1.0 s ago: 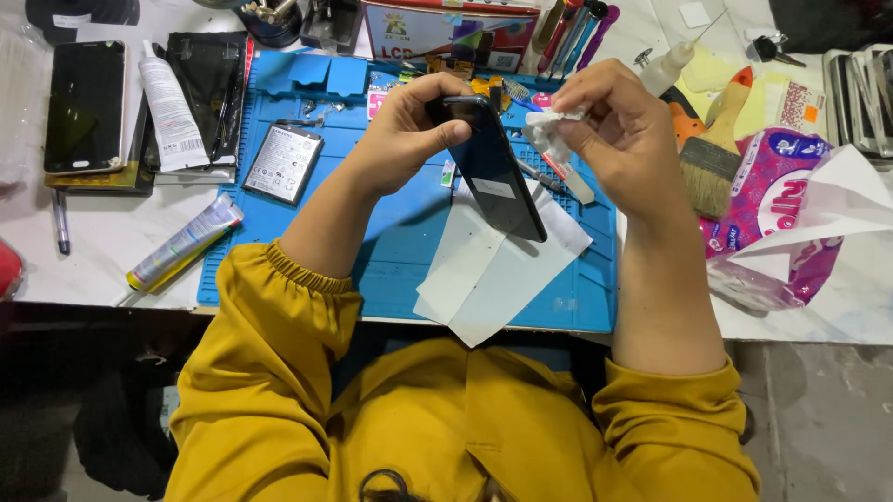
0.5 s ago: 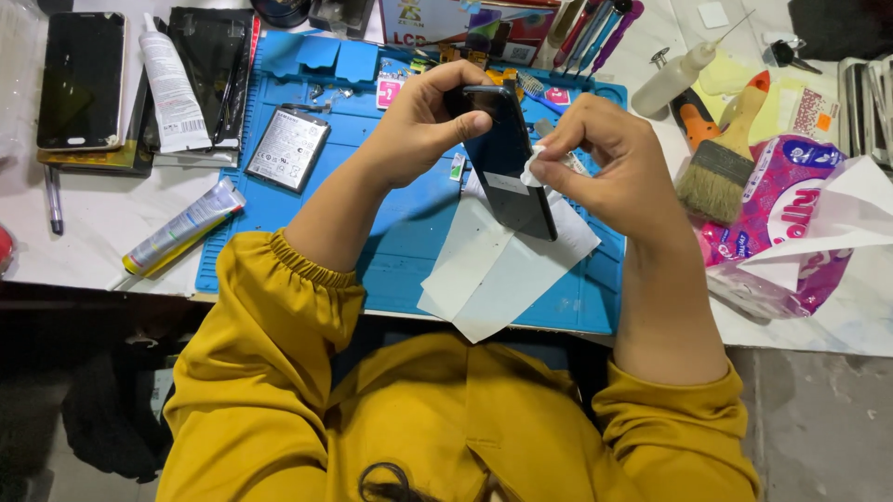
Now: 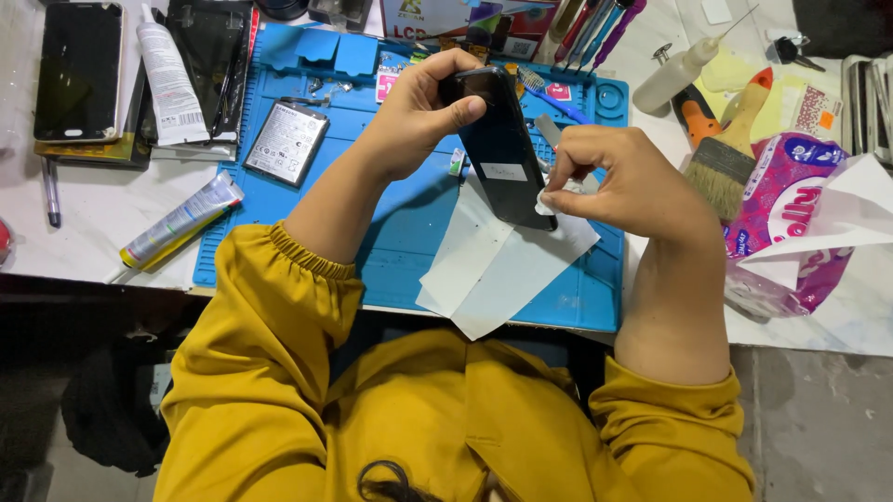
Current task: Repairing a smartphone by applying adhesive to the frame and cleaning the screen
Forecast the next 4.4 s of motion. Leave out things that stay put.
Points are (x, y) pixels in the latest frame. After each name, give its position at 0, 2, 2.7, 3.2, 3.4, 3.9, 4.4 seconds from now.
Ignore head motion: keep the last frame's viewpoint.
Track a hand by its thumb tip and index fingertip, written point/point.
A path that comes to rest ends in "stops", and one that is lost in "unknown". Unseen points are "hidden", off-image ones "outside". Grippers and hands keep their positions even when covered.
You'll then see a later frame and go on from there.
dark blue smartphone with white sticker: (504, 148) (646, 116) (627, 124) (637, 120) (647, 117) (649, 118) (559, 146)
small crumpled white tissue: (547, 201) (607, 128) (598, 132) (599, 130) (601, 130) (600, 134) hidden
small SIM card tray: (456, 162) (456, 162) (461, 173) (464, 181) (470, 186) (489, 203) hidden
left hand: (484, 107)/(484, 89) (343, 29)/(348, 49) (484, 196)/(470, 164) (458, 158)/(461, 157) (467, 201)/(459, 167) (493, 191)/(488, 185) (452, 172)/(453, 180)
right hand: (541, 196)/(563, 199) (688, 135)/(615, 90) (634, 99)/(603, 95) (638, 99)/(604, 94) (643, 88)/(604, 95) (644, 85)/(605, 97) (582, 81)/(568, 109)

